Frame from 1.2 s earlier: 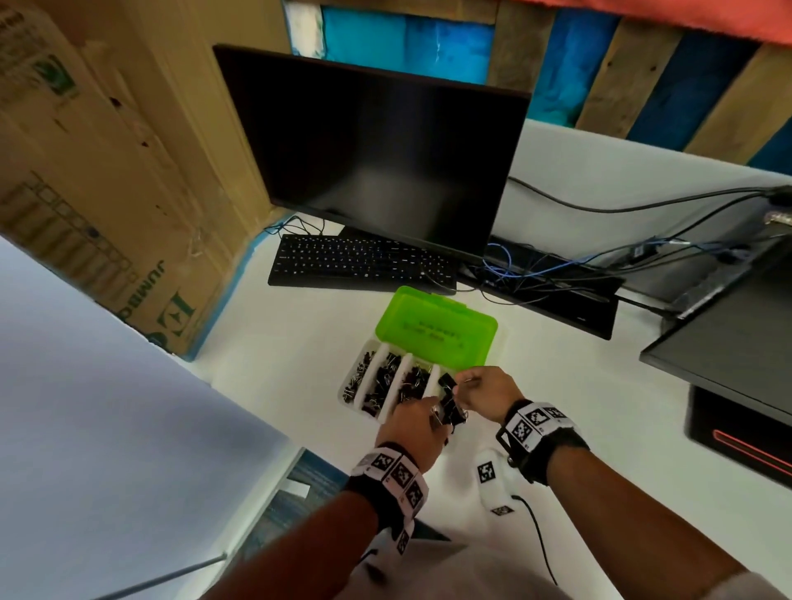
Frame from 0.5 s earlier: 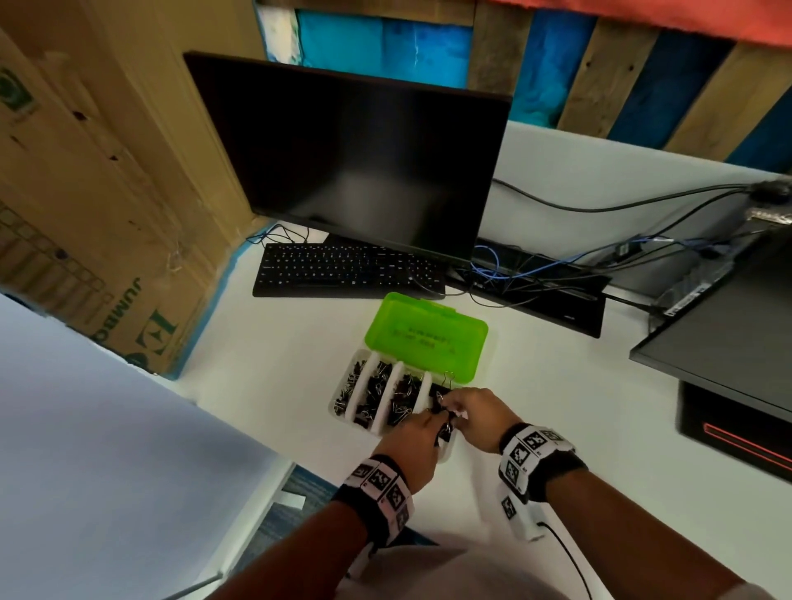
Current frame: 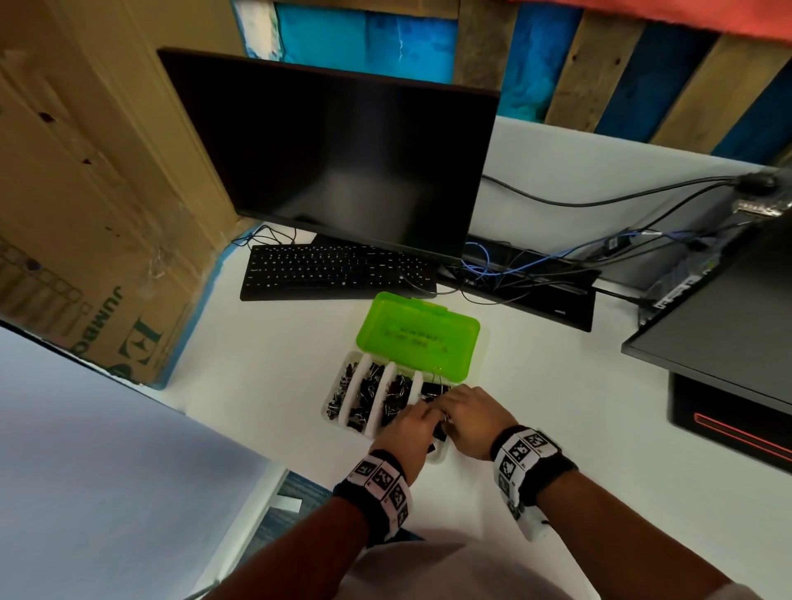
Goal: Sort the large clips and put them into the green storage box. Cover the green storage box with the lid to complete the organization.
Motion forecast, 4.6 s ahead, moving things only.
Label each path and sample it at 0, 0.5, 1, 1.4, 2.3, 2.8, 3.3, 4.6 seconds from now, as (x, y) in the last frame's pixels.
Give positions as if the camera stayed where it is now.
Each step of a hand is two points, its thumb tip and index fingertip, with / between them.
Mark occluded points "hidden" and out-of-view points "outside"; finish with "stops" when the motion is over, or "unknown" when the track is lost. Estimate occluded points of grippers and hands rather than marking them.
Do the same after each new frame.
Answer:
storage box with green hinged lid: (401, 369) (401, 369) (401, 369) (406, 372) (387, 398) (385, 406) (388, 402) (396, 384)
left hand: (425, 435)/(439, 417) (431, 441)/(444, 422) (430, 459)/(443, 423) (365, 355)/(357, 341) (337, 348)/(342, 360) (344, 390)/(335, 373) (366, 433)/(387, 386) (387, 366)/(402, 349)
right hand: (444, 420)/(429, 407) (445, 404)/(438, 407) (459, 409)/(441, 397) (467, 371)/(478, 362) (481, 434)/(443, 403) (422, 441)/(433, 427) (451, 452)/(450, 452) (433, 425)/(435, 424)

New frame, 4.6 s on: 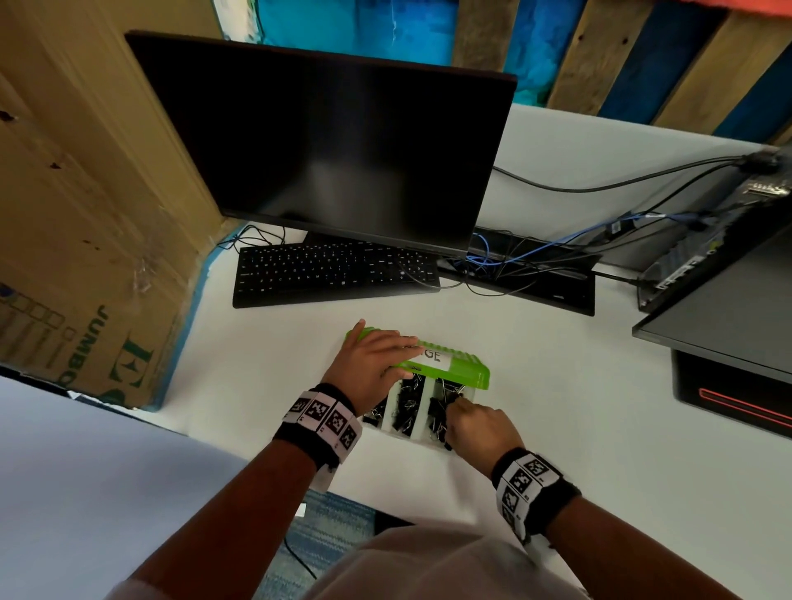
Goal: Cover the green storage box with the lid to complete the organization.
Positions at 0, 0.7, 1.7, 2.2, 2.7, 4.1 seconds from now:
left hand: (409, 369)/(420, 350) (408, 372)/(420, 350) (409, 385)/(416, 359) (389, 463)/(408, 421) (364, 437)/(396, 407) (394, 429)/(396, 399)
right hand: (456, 425)/(457, 423) (452, 399)/(450, 401) (460, 446)/(446, 418) (444, 465)/(431, 422) (432, 432)/(423, 419) (418, 453)/(417, 406)

